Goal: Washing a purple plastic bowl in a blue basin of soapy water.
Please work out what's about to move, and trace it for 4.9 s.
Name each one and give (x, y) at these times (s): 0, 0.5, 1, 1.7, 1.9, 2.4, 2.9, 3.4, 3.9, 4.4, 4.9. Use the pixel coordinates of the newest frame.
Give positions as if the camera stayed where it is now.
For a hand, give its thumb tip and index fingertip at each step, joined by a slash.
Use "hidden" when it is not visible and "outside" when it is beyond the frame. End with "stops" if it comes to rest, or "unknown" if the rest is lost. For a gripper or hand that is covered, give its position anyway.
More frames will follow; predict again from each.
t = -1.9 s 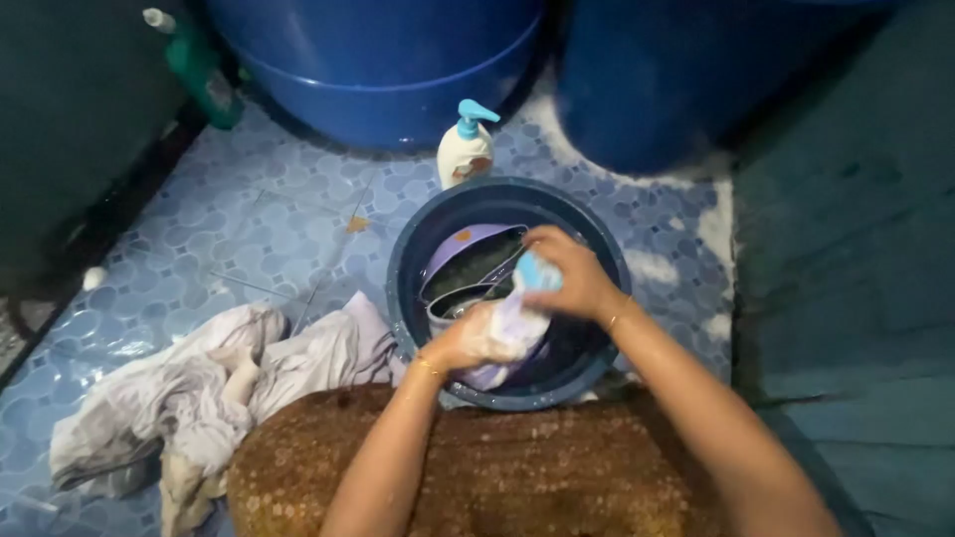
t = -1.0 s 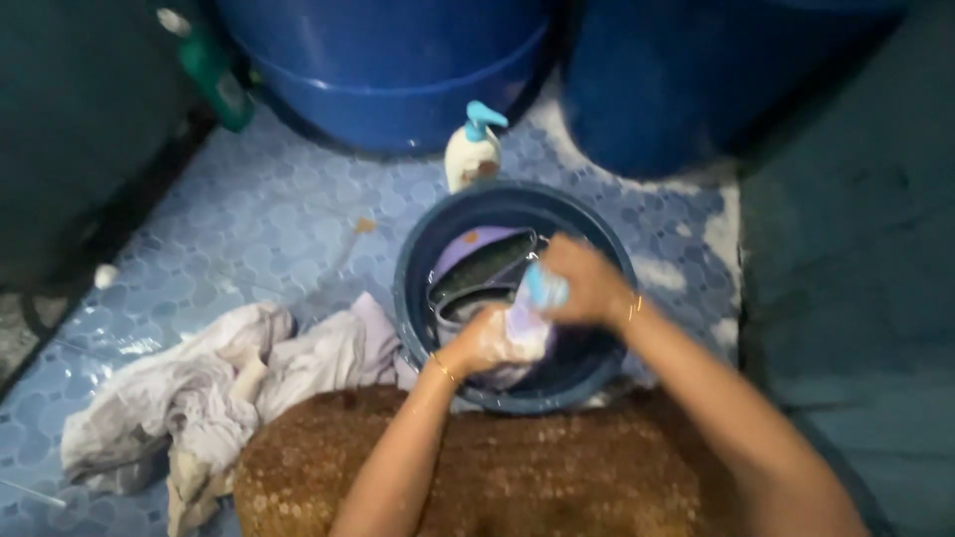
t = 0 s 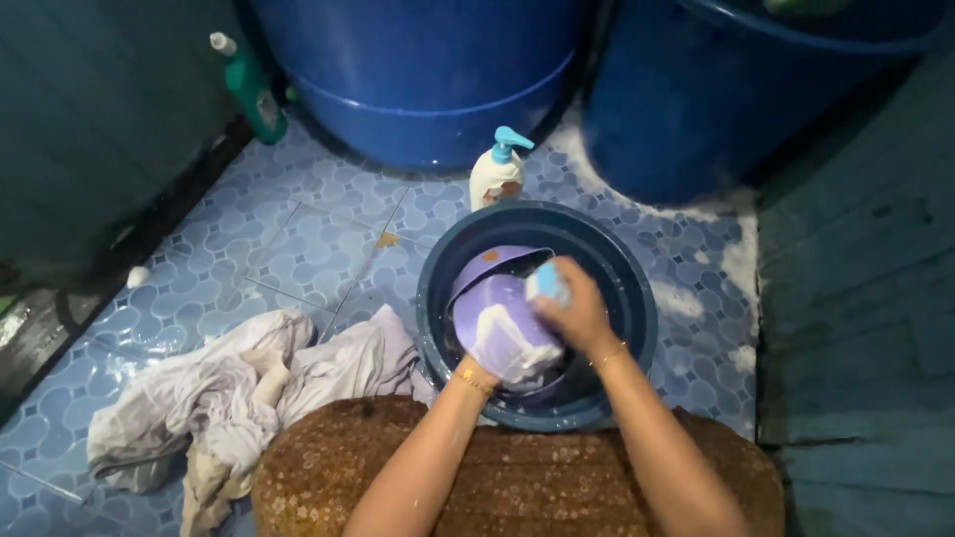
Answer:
purple bowl-shaped cap with orange emblem: (504, 325) (498, 319) (508, 325) (493, 317) (511, 319) (509, 315) (508, 297) (498, 291) (532, 299) (537, 339) (543, 351)
blue and white scrub brush: (548, 283) (561, 278) (566, 275) (511, 349) (558, 268) (535, 293) (511, 336) (509, 362) (521, 326) (574, 300) (581, 306)
left hand: (487, 309)/(520, 296) (506, 318)/(537, 307) (514, 324)/(544, 316) (475, 296)/(504, 289) (492, 305)/(525, 303) (496, 314)/(523, 305) (479, 304)/(507, 292) (484, 305)/(507, 299) (518, 329)/(525, 299) (532, 350)/(531, 318) (525, 363)/(529, 333)
right hand: (543, 293)/(545, 273) (547, 297)/(557, 282) (543, 321)/(557, 285) (495, 377)/(524, 310) (517, 315)/(556, 270) (502, 344)/(524, 300) (497, 348)/(530, 306) (495, 357)/(523, 320) (504, 335)/(536, 301) (558, 297)/(582, 298) (567, 304)/(589, 296)

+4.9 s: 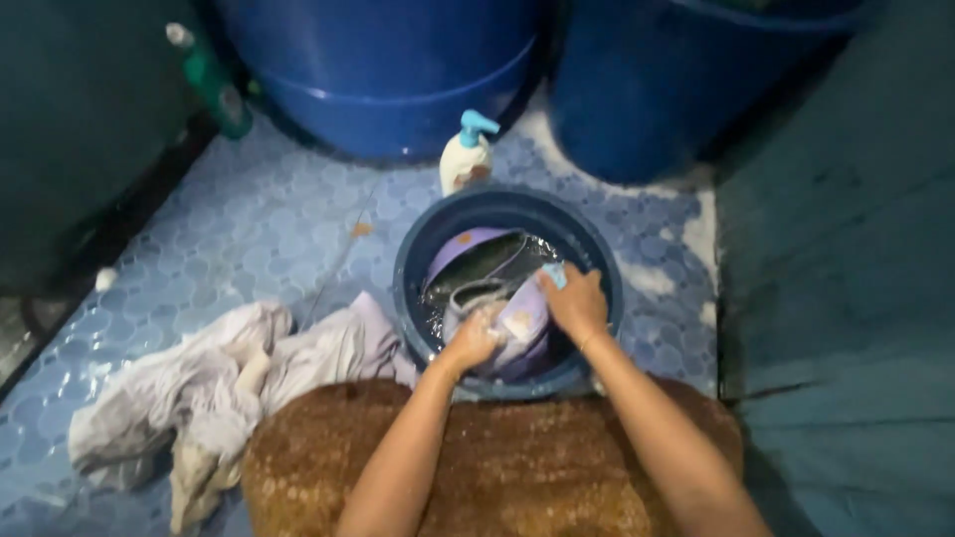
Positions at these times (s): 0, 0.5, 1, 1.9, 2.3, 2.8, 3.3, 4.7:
purple bowl-shaped cap with orange emblem: (521, 322) (528, 318) (506, 360) (522, 326) (515, 369) (511, 326) (484, 351) (496, 288)
blue and white scrub brush: (554, 276) (572, 280) (512, 329) (588, 299) (508, 333) (496, 361) (505, 332) (559, 239)
left hand: (504, 335)/(508, 306) (506, 345)/(525, 298) (522, 347)/(528, 320) (503, 356)/(508, 304) (520, 340)/(522, 321) (519, 356)/(529, 325) (511, 342)/(515, 326) (464, 245)/(482, 238)
right hand: (540, 274)/(562, 267) (567, 254)/(549, 260) (522, 326)/(530, 271) (605, 276)/(561, 271) (505, 346)/(505, 291) (502, 374)/(506, 312) (515, 327)/(523, 278) (553, 240)/(554, 231)

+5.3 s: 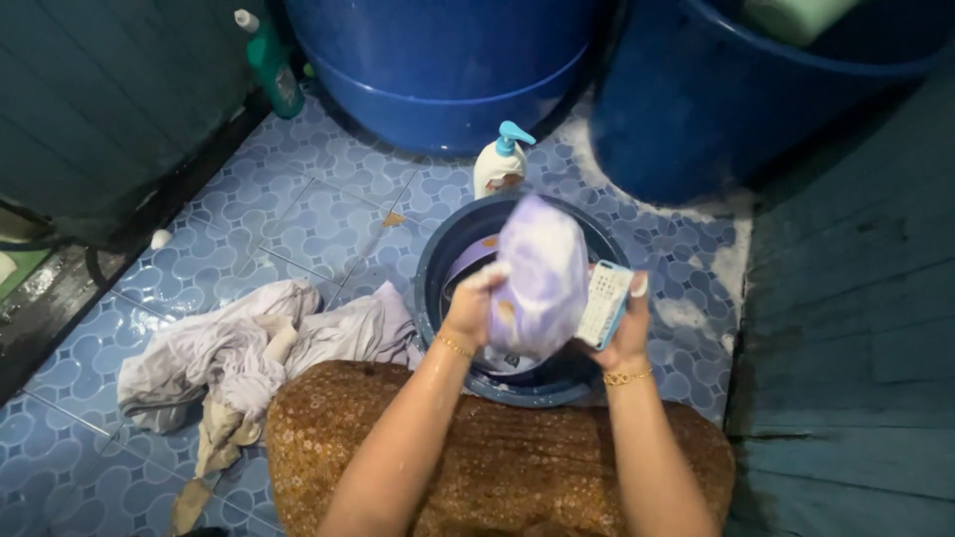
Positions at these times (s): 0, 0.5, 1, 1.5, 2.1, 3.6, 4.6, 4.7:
purple bowl-shaped cap with orange emblem: (537, 277) (511, 258) (536, 283) (548, 299) (541, 284) (525, 301) (520, 317) (506, 320)
blue and white scrub brush: (603, 304) (554, 282) (570, 275) (581, 266) (569, 266) (561, 252) (555, 278) (528, 291)
left hand: (502, 271)/(526, 259) (507, 259)/(511, 249) (547, 281)/(539, 271) (553, 296)/(553, 286) (546, 284)/(550, 273) (530, 282)/(536, 274) (512, 303)/(519, 283) (510, 303)/(495, 286)
right hand: (648, 278)/(587, 266) (540, 287)/(570, 263) (562, 284)/(578, 271) (571, 279)/(576, 276) (560, 280)/(570, 275) (556, 270)/(566, 263) (543, 306)/(546, 262) (518, 321)/(526, 266)

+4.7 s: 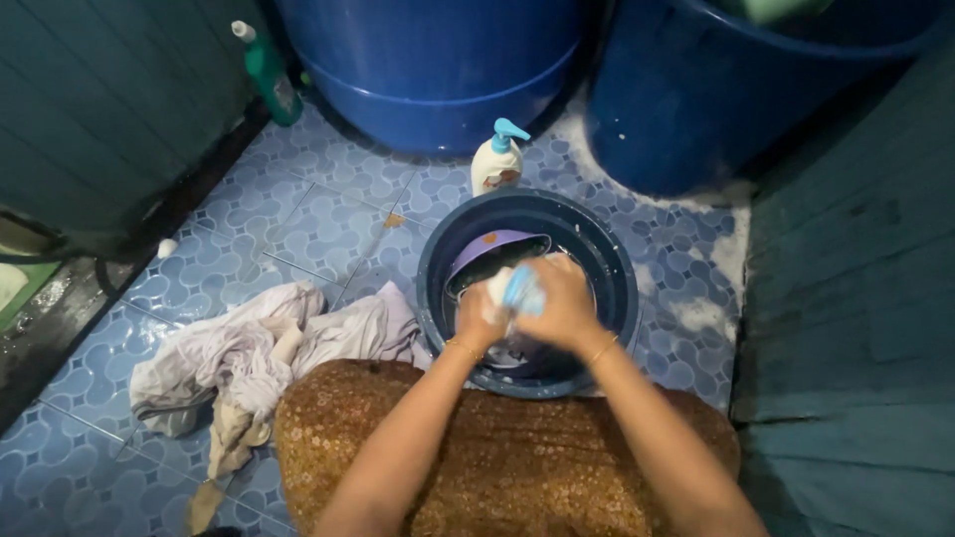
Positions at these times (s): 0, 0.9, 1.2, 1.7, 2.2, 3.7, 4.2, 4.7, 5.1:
purple bowl-shaped cap with orange emblem: (504, 321) (501, 338) (501, 329) (527, 301) (524, 320) (519, 307) (525, 308) (516, 314) (502, 318)
blue and white scrub brush: (521, 291) (508, 328) (522, 318) (605, 281) (582, 270) (546, 264) (549, 270) (525, 309) (531, 302)
left hand: (508, 304)/(492, 288) (478, 294)/(510, 294) (478, 290)/(502, 290) (470, 283)/(489, 270) (520, 307)/(522, 304) (497, 280)/(506, 271) (516, 294)/(517, 273) (501, 296)/(501, 275) (503, 289)/(517, 301)
right hand: (512, 320)/(517, 266) (512, 301)/(510, 295) (527, 306)/(517, 296) (597, 293)/(579, 271) (570, 281)/(580, 266) (537, 277)/(568, 244) (550, 281)/(577, 249) (525, 324)/(551, 287) (529, 317)/(554, 275)

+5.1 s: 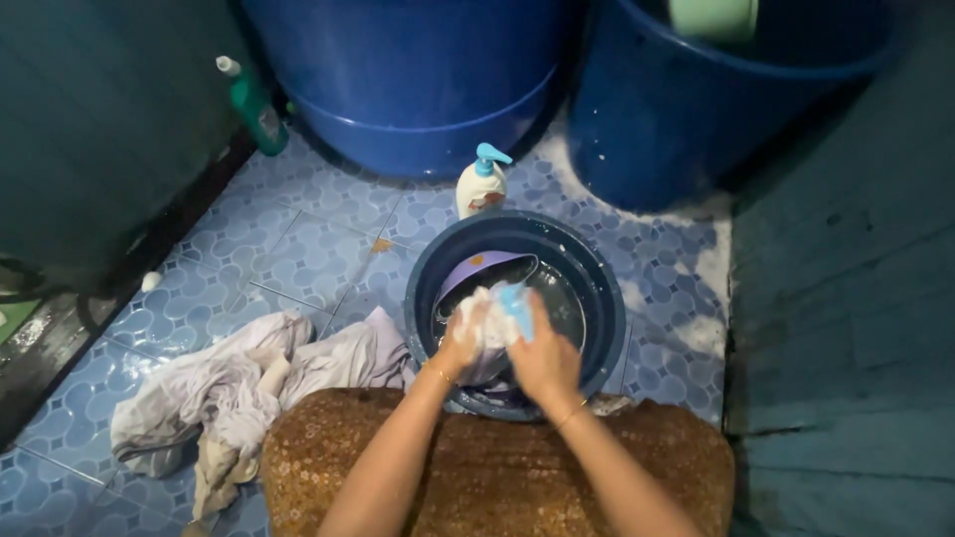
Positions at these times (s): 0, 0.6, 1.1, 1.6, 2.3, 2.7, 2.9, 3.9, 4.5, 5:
purple bowl-shaped cap with orange emblem: (486, 328) (490, 295) (507, 300) (509, 306) (512, 308) (521, 302) (505, 301) (517, 305) (508, 307) (518, 309)
blue and white scrub brush: (515, 310) (574, 300) (530, 305) (504, 313) (506, 316) (507, 317) (520, 294) hidden (496, 322) (492, 320)
left hand: (486, 298)/(501, 310) (501, 325)/(476, 285) (472, 315)/(473, 290) (474, 309)/(471, 286) (476, 318)/(477, 279) (497, 311)/(480, 279) (468, 310)/(470, 292) (483, 309)/(480, 299) (477, 293)/(455, 266) (474, 303)/(469, 294)
right hand: (513, 326)/(536, 283) (551, 319)/(558, 302) (518, 323)/(546, 288) (499, 339)/(506, 298) (501, 326)/(518, 326) (506, 296)/(498, 309) (502, 301)/(517, 298) (502, 323)/(512, 325) (502, 328)/(510, 329) (488, 331)/(499, 317)

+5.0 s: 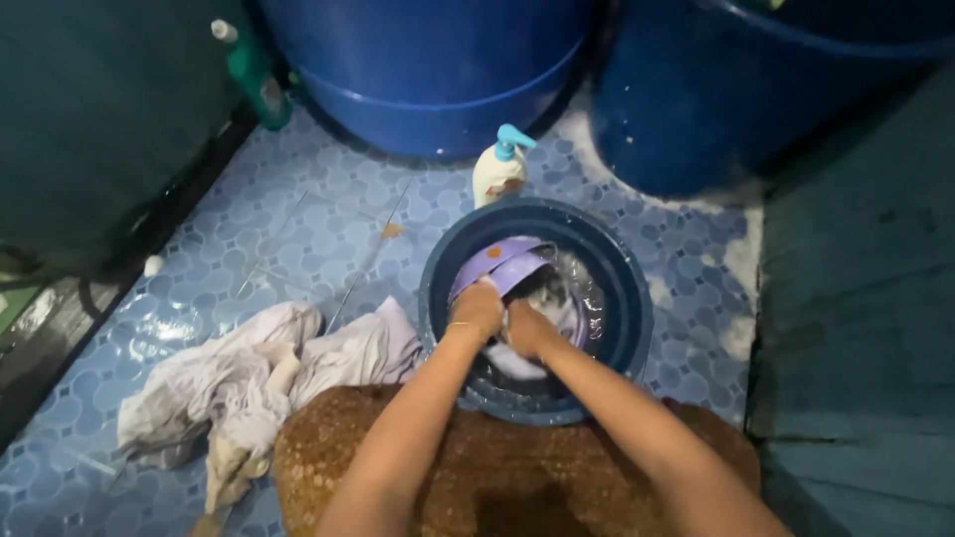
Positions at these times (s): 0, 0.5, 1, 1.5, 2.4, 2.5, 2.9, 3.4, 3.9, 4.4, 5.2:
purple bowl-shaped cap with orange emblem: (533, 303) (526, 301) (526, 309) (528, 299) (522, 260) (512, 273) (517, 271) (517, 292) (528, 306) (530, 307) (379, 225)
blue and white scrub brush: (505, 312) (501, 310) (497, 309) (512, 297) hidden hidden hidden hidden hidden hidden (499, 262)
left hand: (487, 295)/(482, 285) (492, 305)/(482, 296) (476, 294)/(478, 271) (493, 292)/(493, 293) (540, 301)/(485, 258) (517, 292)/(477, 262) (456, 273)/(493, 262) (487, 303)/(487, 295) (495, 305)/(506, 302) (498, 315)/(497, 308) (345, 268)/(334, 251)
right hand: (501, 323)/(512, 309) (534, 302)/(541, 299) (491, 319)/(511, 293) (500, 295)/(512, 303) (512, 266)/(503, 257) (491, 303)/(492, 277) (491, 291)/(498, 261) (524, 298)/(514, 275) (502, 305)/(513, 305) (526, 326)/(537, 327) (497, 245)/(490, 244)

